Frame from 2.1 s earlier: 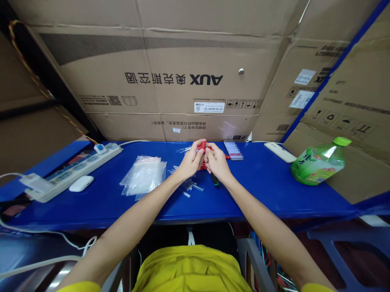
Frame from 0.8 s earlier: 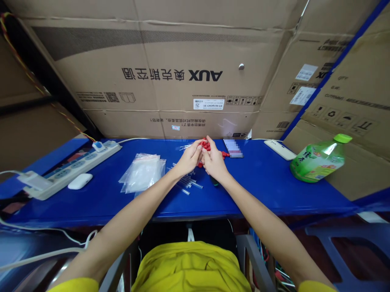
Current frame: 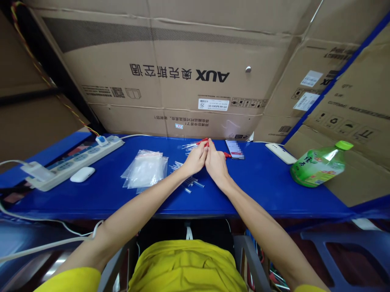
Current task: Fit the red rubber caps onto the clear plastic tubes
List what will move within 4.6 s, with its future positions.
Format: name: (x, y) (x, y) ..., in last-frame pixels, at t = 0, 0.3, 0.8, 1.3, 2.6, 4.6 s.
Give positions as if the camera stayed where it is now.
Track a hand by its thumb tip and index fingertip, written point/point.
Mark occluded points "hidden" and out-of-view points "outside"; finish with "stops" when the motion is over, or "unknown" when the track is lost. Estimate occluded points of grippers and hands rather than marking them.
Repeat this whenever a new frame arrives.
left hand: (209, 147)/(212, 144) (207, 149)/(211, 147) (204, 153)/(200, 161) (206, 144)/(201, 150) (192, 163)/(194, 162) (197, 137)/(203, 137)
right hand: (208, 150)/(210, 139) (209, 150)/(204, 144) (209, 158)/(201, 156) (207, 155)/(205, 160) (226, 149)/(227, 151) unknown

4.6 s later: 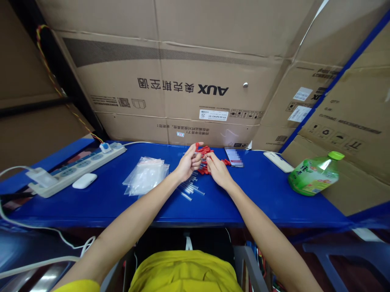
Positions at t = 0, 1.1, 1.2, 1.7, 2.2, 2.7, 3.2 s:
red rubber cap: (200, 144) (199, 147) (199, 148) (204, 145) (203, 144) (203, 151) (201, 153)
left hand: (199, 145)/(204, 145) (203, 147)/(203, 147) (203, 147)/(202, 148) (205, 147)/(206, 153) (205, 146)/(208, 153) (203, 153)/(208, 156) (200, 160)/(203, 162)

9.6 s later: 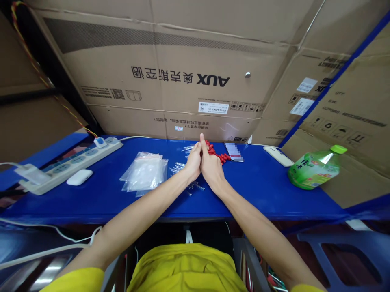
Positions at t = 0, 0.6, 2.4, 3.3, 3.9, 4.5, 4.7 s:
left hand: (203, 142)/(204, 145) (203, 146)/(206, 150) (204, 152)/(200, 148) (197, 156)/(197, 158) (196, 159)/(197, 162) (197, 163)/(198, 163) (200, 161)/(202, 159)
right hand: (203, 155)/(203, 138) (204, 151)/(203, 146) (210, 150)/(204, 148) (226, 147)/(229, 150) (225, 149)/(226, 151) (205, 170)/(206, 168) (206, 164)/(207, 163)

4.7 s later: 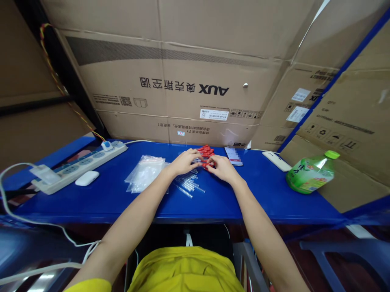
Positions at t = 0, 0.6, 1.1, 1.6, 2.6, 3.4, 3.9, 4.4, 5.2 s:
red rubber cap: (205, 165) (205, 162) (204, 152) (196, 145) (201, 147) hidden hidden hidden (204, 149)
left hand: (202, 165)/(203, 162) (202, 165)/(203, 164) (207, 156)/(209, 153) (197, 141)/(203, 147) (204, 146)/(210, 148) (203, 149)/(205, 152) (204, 147)/(208, 152) (205, 151)/(205, 160) (205, 152)/(207, 158)
right hand: (207, 167)/(208, 167) (208, 165)/(207, 163) (211, 154)/(208, 151) (205, 158)/(206, 158) (205, 158)/(207, 143) (203, 160)/(202, 145) (204, 155)/(203, 148) (207, 155)/(202, 152) (208, 152)/(202, 148)

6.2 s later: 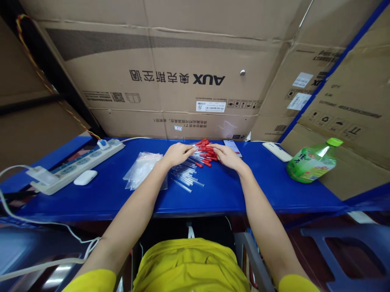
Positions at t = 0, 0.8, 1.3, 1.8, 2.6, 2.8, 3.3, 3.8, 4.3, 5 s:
bunch of clear plastic tubes: (185, 176) (185, 176) (185, 176) (185, 176) (190, 175) (193, 175) (202, 175) (198, 178) stops
red rubber cap: hidden hidden hidden hidden hidden hidden hidden hidden (208, 162) (203, 151)
left hand: (197, 149)/(192, 157) (200, 156)/(204, 150) (202, 146)/(201, 147) (204, 148)/(203, 153) (180, 186)/(192, 162) (185, 185)/(194, 165) (203, 181)/(203, 169) (202, 171)/(200, 166) (198, 165)/(198, 164) (197, 151)/(197, 151)
right hand: (214, 149)/(207, 147) (206, 154)/(203, 158) (206, 152)/(208, 148) (211, 150)/(213, 149) (223, 149)/(227, 153) (223, 147)/(224, 151) (210, 155)/(212, 158) (218, 185)/(219, 175) (207, 164)/(214, 164) (200, 186)/(206, 179)

